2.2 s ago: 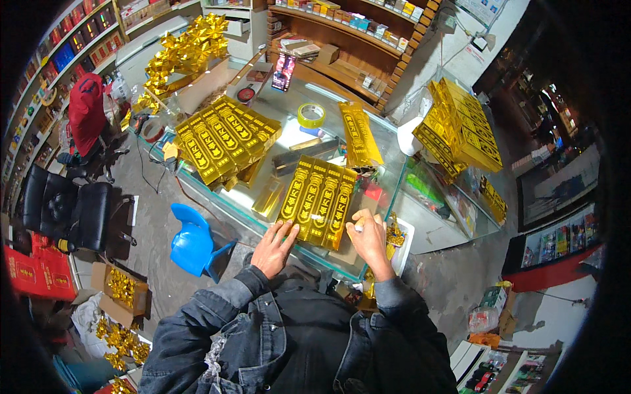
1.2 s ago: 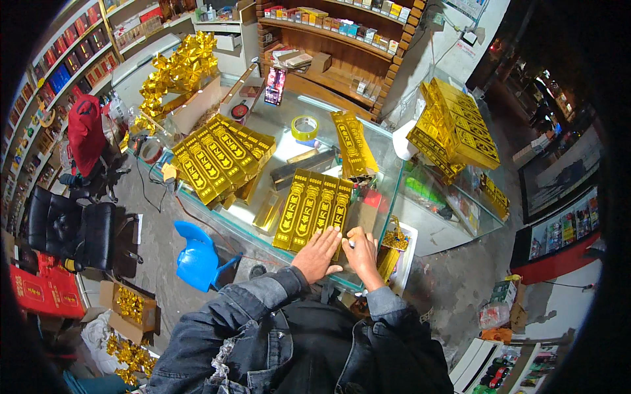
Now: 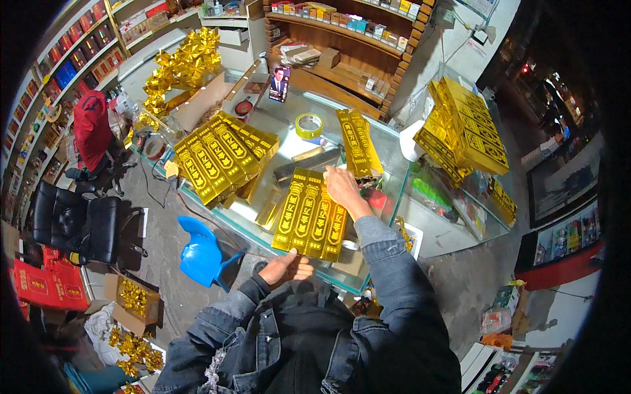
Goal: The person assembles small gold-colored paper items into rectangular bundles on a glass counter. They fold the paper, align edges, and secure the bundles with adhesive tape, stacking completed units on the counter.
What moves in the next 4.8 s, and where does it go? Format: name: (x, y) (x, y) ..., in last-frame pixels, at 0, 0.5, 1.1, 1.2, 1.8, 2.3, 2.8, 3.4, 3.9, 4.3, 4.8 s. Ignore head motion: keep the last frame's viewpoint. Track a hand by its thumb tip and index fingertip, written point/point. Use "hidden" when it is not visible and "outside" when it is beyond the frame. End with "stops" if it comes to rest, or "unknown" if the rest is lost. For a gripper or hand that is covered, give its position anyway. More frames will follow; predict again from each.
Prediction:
left hand: (293, 249)/(308, 261) (300, 254)/(312, 264) (297, 253)/(306, 265) (297, 253)/(307, 266) (288, 259)/(287, 230) (285, 258)/(289, 230) (293, 262)/(293, 230) (301, 260)/(308, 234) (302, 261)/(307, 234) (318, 271)/(316, 233) (311, 269)/(314, 269)
right hand: (327, 175)/(329, 170) (333, 184)/(327, 177) (331, 180)/(328, 180) (331, 180)/(328, 181) (317, 174)/(316, 175) (317, 175)/(316, 177) (319, 172)/(320, 170) (330, 179)/(329, 179) (330, 181)/(329, 178) (336, 179)/(336, 172) (344, 251)/(344, 242)

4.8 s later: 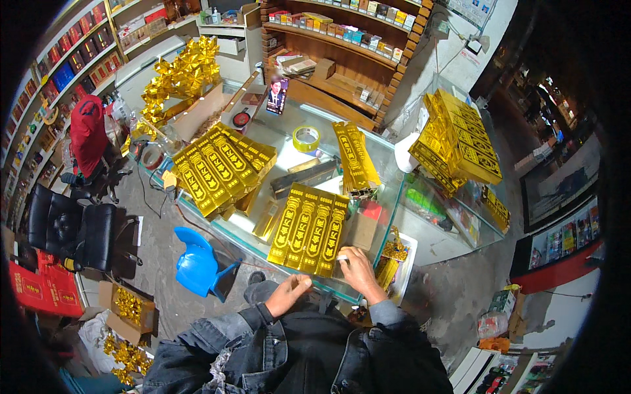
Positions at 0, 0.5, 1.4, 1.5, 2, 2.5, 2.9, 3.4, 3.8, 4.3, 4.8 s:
four-bar gold paper bundle: (310, 230) (317, 202) (126, 281) (126, 289) (198, 223) (300, 229) (303, 231) stops
small white tape roll: (344, 259) (353, 244) (391, 338) (393, 323) (396, 265) (385, 250) (380, 252) (369, 252) (348, 241) (342, 236) (350, 215)
left hand: (309, 280)/(312, 280) (318, 246)/(332, 240) (279, 322)/(335, 294) (288, 326)/(347, 295) (312, 287)/(360, 258) (313, 264)/(322, 264) (338, 279)/(333, 261) (350, 261)/(345, 246) (320, 233)/(317, 231) (315, 236)/(311, 234) (275, 210)/(273, 213)
right hand: (342, 262)/(341, 253) (358, 254)/(361, 239) (388, 388)/(370, 373) (395, 389)/(383, 374) (391, 274)/(397, 274) (380, 253)/(385, 245) (377, 255)/(380, 247) (371, 247)/(368, 246) (345, 237)/(344, 236) (327, 233)/(325, 231) (344, 214)/(349, 211)

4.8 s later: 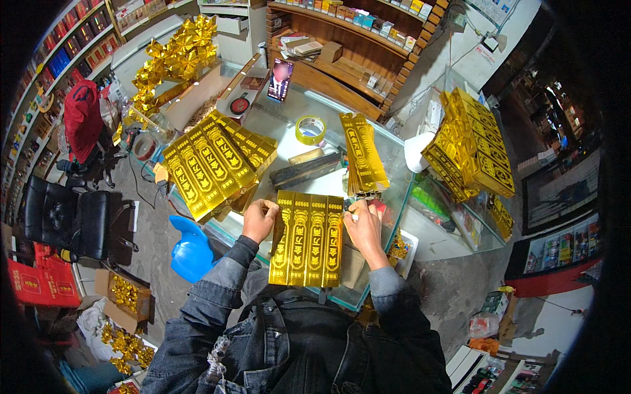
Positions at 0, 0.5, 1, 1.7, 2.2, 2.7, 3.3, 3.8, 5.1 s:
four-bar gold paper bundle: (308, 239) (309, 240) (309, 240) (313, 255) (302, 245) (303, 243) (308, 241) (302, 244) (337, 362)
small white tape roll: (354, 216) (354, 218) (354, 217) hidden hidden (353, 222) (355, 233) (352, 234) hidden
left hand: (274, 206)/(272, 210) (273, 210)/(273, 215) (279, 213)/(273, 209) (293, 213)/(286, 205) (310, 251)/(286, 220) (309, 250)/(286, 219) (307, 251)/(284, 221) (346, 254)/(334, 213) (315, 362)/(303, 325)
right hand: (347, 214)/(353, 211) (344, 215)/(350, 211) (345, 213)/(349, 212) (291, 189)/(300, 176) (265, 192)/(272, 184) (340, 218)/(348, 213) (346, 230)/(355, 225) (345, 230)/(352, 226) (410, 354)/(416, 362)

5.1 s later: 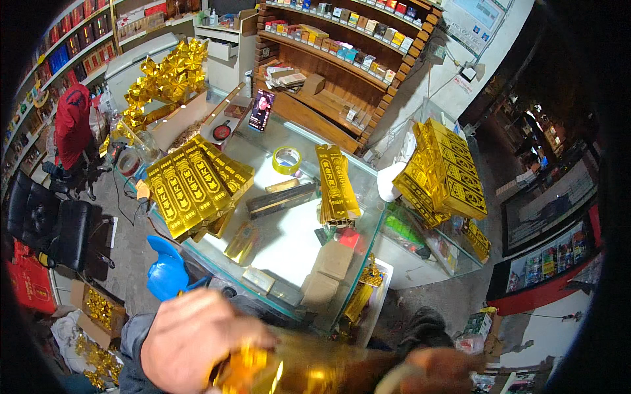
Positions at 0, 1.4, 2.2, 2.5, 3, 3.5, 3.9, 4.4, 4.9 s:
four-bar gold paper bundle: (301, 364) (299, 281) (305, 286) (300, 260) (302, 244) (313, 245) (315, 245) (217, 195) (277, 216)
small white tape roll: hidden (350, 282) (361, 235) (365, 219) stops
left hand: (282, 368)/(268, 328) (278, 257)/(269, 240) (273, 276)/(261, 248) (271, 265)/(255, 221) (299, 269)/(306, 221) (307, 268)/(312, 220) (285, 256)/(262, 200) (161, 199)/(163, 193) (183, 213)/(171, 191)
right hand: (377, 362)/(384, 369) (336, 278)/(338, 275) (363, 215)/(375, 202) (373, 219)/(369, 215) (309, 248)/(314, 239) (321, 252)/(327, 236) (332, 248)/(347, 214) (221, 181)/(222, 175) (300, 243)/(297, 231)

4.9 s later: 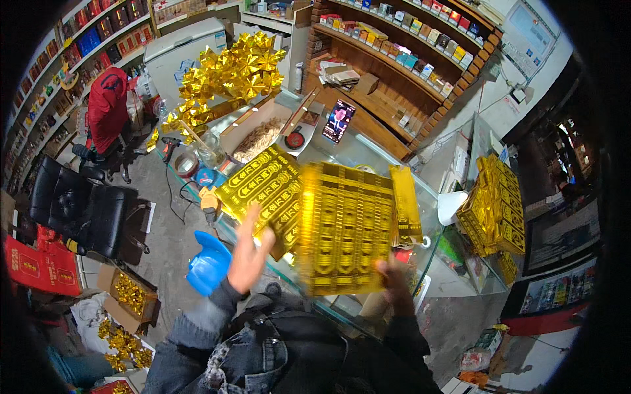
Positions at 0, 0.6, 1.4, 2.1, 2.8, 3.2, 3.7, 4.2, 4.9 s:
four-bar gold paper bundle: (345, 230) (400, 200) (444, 246) (410, 203) (410, 203) (410, 203) (410, 203) (410, 203) (388, 175)
wide gold paper bundle: (261, 195) (283, 204) (339, 295) (366, 286) (340, 268) (343, 263) (354, 274) (285, 209) (276, 192)
wide gold paper bundle: hidden (284, 216) (336, 292) (347, 252) (353, 275) (344, 268) (351, 280) (295, 214) (289, 201)
left hand: (267, 234)/(248, 206) (248, 212)/(229, 198) (289, 295)/(289, 280) (330, 323)/(325, 301) (307, 295)/(303, 282) (319, 292)/(309, 287) (331, 309)/(317, 293) (278, 249)/(257, 241) (268, 226)/(257, 225)
right hand: (376, 266)/(371, 252) (418, 219)/(414, 226) (469, 286)/(467, 268) (376, 323)/(398, 303) (382, 274)/(398, 262) (395, 268)/(391, 263) (401, 283)/(400, 274) (387, 214)/(396, 203) (416, 212)/(411, 205)

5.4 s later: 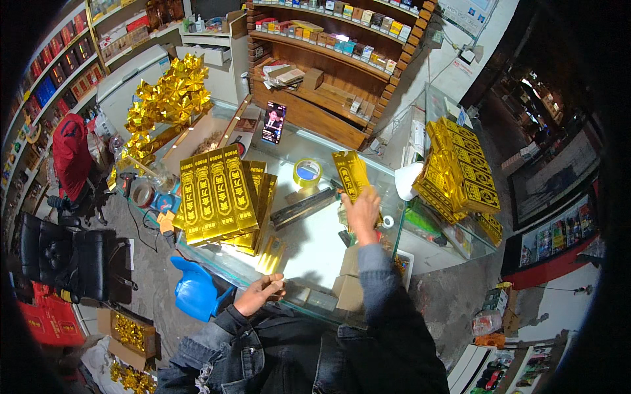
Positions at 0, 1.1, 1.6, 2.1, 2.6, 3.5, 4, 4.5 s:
narrow gold paper sleeve: (353, 179) (354, 180) (330, 244) (327, 255) (332, 281) (356, 258) (339, 274) (361, 259)
left hand: (278, 283)/(282, 277) (353, 348)/(367, 310) (343, 255)/(335, 222) (329, 253)/(331, 224) (334, 276)/(344, 254) (356, 289)/(337, 257) (344, 288)/(337, 265) (347, 295)/(345, 282)
right hand: (344, 196)/(364, 189) (353, 220)/(364, 199) (336, 297)/(344, 258) (334, 291)/(354, 250) (356, 254)/(359, 243) (358, 273)/(359, 240) (377, 254)/(371, 244) (388, 236)/(380, 240)

